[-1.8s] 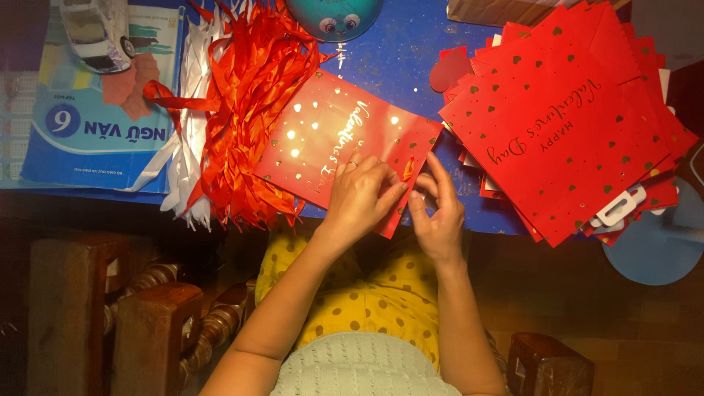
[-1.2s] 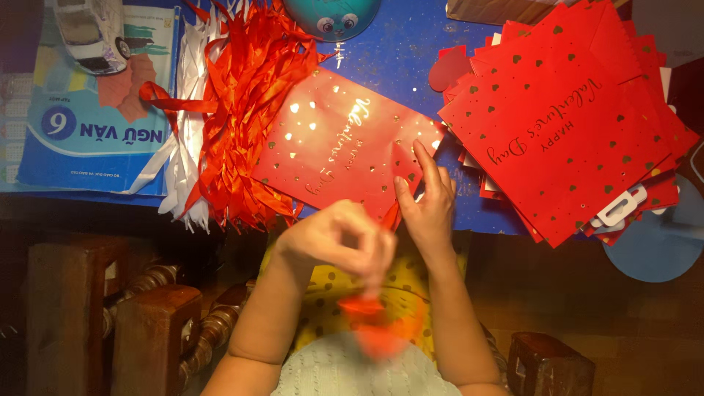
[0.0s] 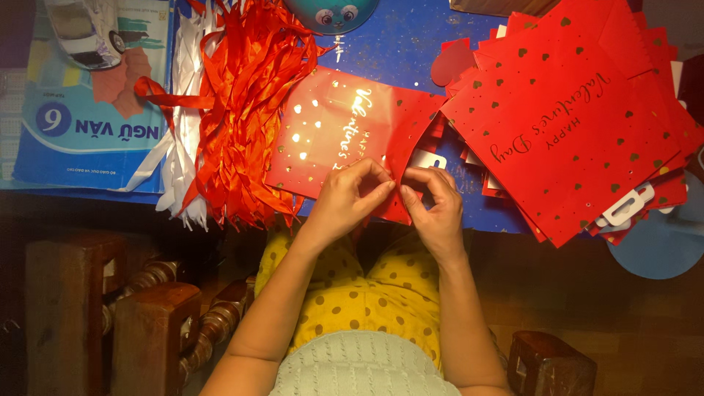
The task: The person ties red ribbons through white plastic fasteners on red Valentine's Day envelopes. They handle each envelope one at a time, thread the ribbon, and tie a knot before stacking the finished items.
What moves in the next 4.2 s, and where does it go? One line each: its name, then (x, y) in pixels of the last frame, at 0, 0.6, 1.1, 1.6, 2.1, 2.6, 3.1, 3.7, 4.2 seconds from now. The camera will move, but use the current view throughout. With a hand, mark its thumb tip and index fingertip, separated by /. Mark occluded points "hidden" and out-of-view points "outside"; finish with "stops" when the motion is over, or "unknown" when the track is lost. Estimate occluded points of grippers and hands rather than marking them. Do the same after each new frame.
red satin ribbon: hidden hidden hidden hidden hidden (367, 189) (214, 2) hidden hidden
red Valentine's gift bag: (354, 143) (353, 142) (353, 141) (354, 141) (353, 142) (354, 141) (354, 143) (349, 159) (549, 118)
left hand: (389, 183)/(384, 178) (392, 183)/(390, 176) (394, 181)/(392, 174) (394, 181)/(393, 174) (394, 183)/(392, 172) (372, 187)/(391, 180) (235, 21)/outside (350, 143)/(331, 103) (510, 227)/(525, 166)
right hand: (402, 188)/(408, 173) (406, 185)/(413, 176) (413, 184)/(417, 179) (412, 183)/(412, 182) (413, 183)/(414, 177) (413, 183)/(414, 176) (417, 179)/(415, 175) (386, 208)/(387, 200) (554, 219)/(553, 206)

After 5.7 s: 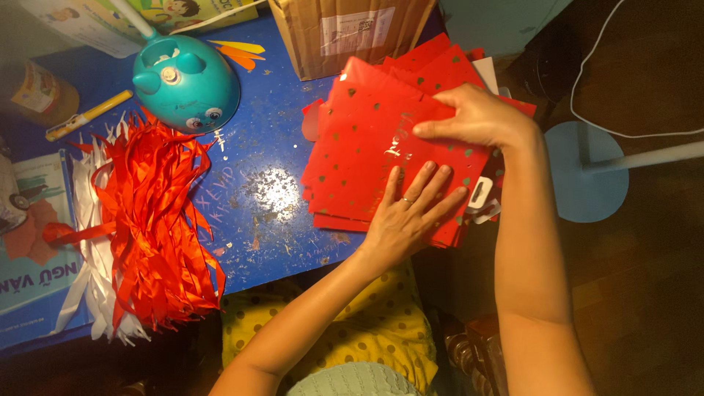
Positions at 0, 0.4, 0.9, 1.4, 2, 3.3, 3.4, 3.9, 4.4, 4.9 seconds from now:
stack of red Valentine's bags: (398, 156) (277, 184) (208, 215) (212, 210) (209, 214) (247, 224) stops
stack of red Valentine's bags: hidden (455, 130) (455, 130) (455, 130) (455, 130) (441, 134) (440, 135) (416, 144) (413, 141) (409, 136)
left hand: (440, 215)/(464, 185) (352, 201)/(352, 193) (264, 209)/(248, 170) (266, 207)/(247, 160) (264, 213)/(261, 169) (407, 216)/(413, 179) (405, 205)/(420, 165) (414, 193)/(431, 151) (447, 193)/(469, 152) (443, 200)/(466, 152)
right hand: (418, 132)/(425, 122) (324, 173)/(317, 155) (296, 213)/(282, 172) (279, 207)/(334, 128) (297, 200)/(297, 180) (446, 109)/(486, 72) (433, 111)/(463, 68) (397, 118)/(421, 60) (391, 99)/(424, 45) (407, 110)/(438, 78)

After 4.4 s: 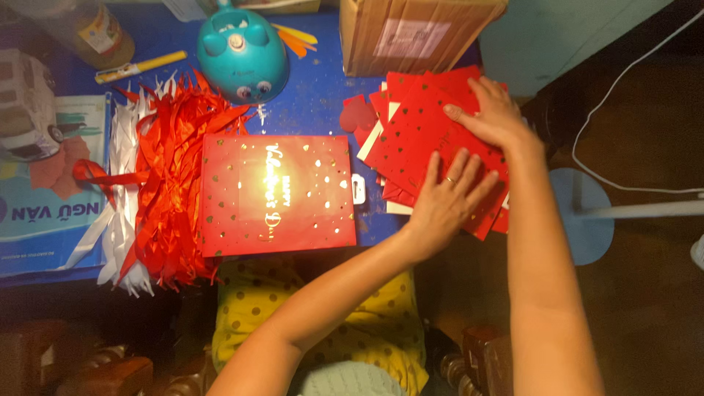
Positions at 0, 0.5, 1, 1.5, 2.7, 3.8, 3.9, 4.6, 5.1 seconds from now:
stack of red Valentine's bags: (440, 148) (438, 144) (448, 123) (239, 164) (248, 190) (290, 191) stops
stack of red Valentine's bags: hidden hidden hidden (455, 132) (455, 132) (446, 138) (445, 138) (489, 126) (348, 147)
left hand: (466, 200)/(494, 165) (460, 207)/(491, 165) (453, 198)/(502, 156) (305, 162)/(301, 115) (324, 165)/(329, 117) (457, 236)/(483, 154) (464, 226)/(486, 153) (451, 161)/(476, 136) (278, 171)/(275, 154)
right hand: (431, 105)/(466, 64) (442, 119)/(471, 97) (492, 108)/(490, 76) (306, 139)/(309, 127) (339, 146)/(355, 106) (495, 167)/(521, 159) (496, 171)/(517, 163) (514, 163)/(559, 138) (341, 155)/(413, 50)

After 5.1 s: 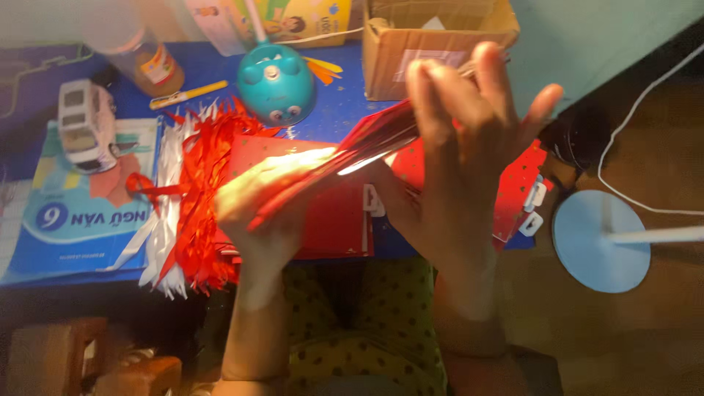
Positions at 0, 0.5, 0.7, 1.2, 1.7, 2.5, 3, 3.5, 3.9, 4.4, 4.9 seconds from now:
stack of red Valentine's bags: (368, 148) (249, 165) (239, 159) (223, 163) (202, 165) (257, 185) (254, 184) (263, 182) stops
left hand: (306, 181)/(304, 166) (292, 178)/(226, 124) (294, 168)/(217, 125) (278, 181)/(215, 143) (253, 209)/(255, 185) (310, 236)/(313, 214) (284, 229)/(287, 203) (287, 227)/(287, 203) (292, 231)/(294, 204) (294, 232)/(295, 205) (298, 232)/(298, 209)
right hand: (362, 166)/(425, 76) (301, 166)/(319, 88) (301, 160)/(293, 92) (271, 171)/(240, 133) (332, 180)/(295, 159) (364, 212)/(353, 181) (379, 200)/(372, 184) (352, 239)/(337, 210) (340, 239)/(333, 210) (343, 235)/(342, 189) (342, 222)/(340, 192)

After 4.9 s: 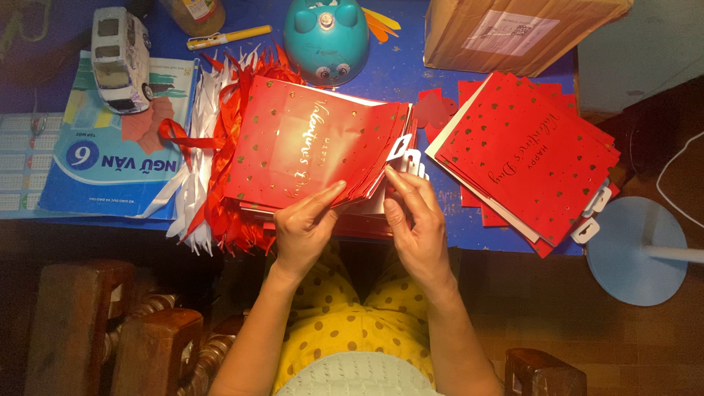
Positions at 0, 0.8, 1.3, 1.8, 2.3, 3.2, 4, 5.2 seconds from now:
stack of red Valentine's bags: (317, 145) (318, 146) (348, 150) (380, 156) (393, 161) (351, 156) (363, 146) (372, 142)
red Valentine's gift bag: hidden hidden hidden hidden (411, 160) (484, 137) (465, 99) hidden
left hand: (336, 206)/(339, 181) (339, 210)/(344, 184) (395, 221)/(394, 201) (355, 205)/(328, 163) (392, 228)/(380, 188) (351, 215)/(342, 187) (335, 181)/(335, 178) (407, 204)/(415, 167)
right hand: (386, 202)/(389, 168) (397, 192)/(404, 165) (424, 187)/(435, 160) (465, 189)/(465, 173) (483, 191)/(483, 183) (548, 195)/(552, 173) (541, 169)/(533, 138) (500, 189)/(484, 162)

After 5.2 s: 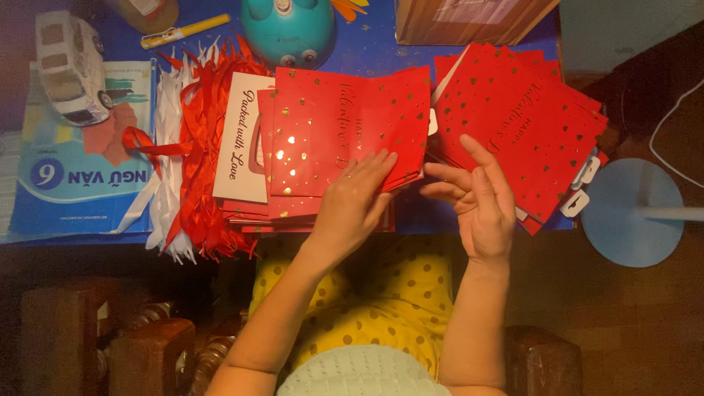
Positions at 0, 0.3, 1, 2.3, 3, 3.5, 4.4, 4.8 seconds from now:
stack of red Valentine's bags: (347, 132) (335, 129) (324, 125) (349, 143) (326, 141) stops
stack of red Valentine's bags: (523, 132) (523, 132) (523, 132) (523, 132) (523, 132) (550, 129) (594, 135) (623, 151)
left hand: (387, 193)/(392, 154) (358, 189)/(367, 153) (339, 178)/(345, 146) (318, 161)/(268, 124) (350, 176)/(319, 145) (470, 182)/(483, 150) (508, 194)/(528, 164) (514, 188)/(526, 174)
right hand: (481, 171)/(463, 142) (438, 170)/(424, 146) (428, 173)/(421, 157) (413, 170)/(433, 140) (386, 179)/(411, 140) (476, 198)/(493, 169) (549, 203)/(580, 182) (553, 210)/(605, 187)

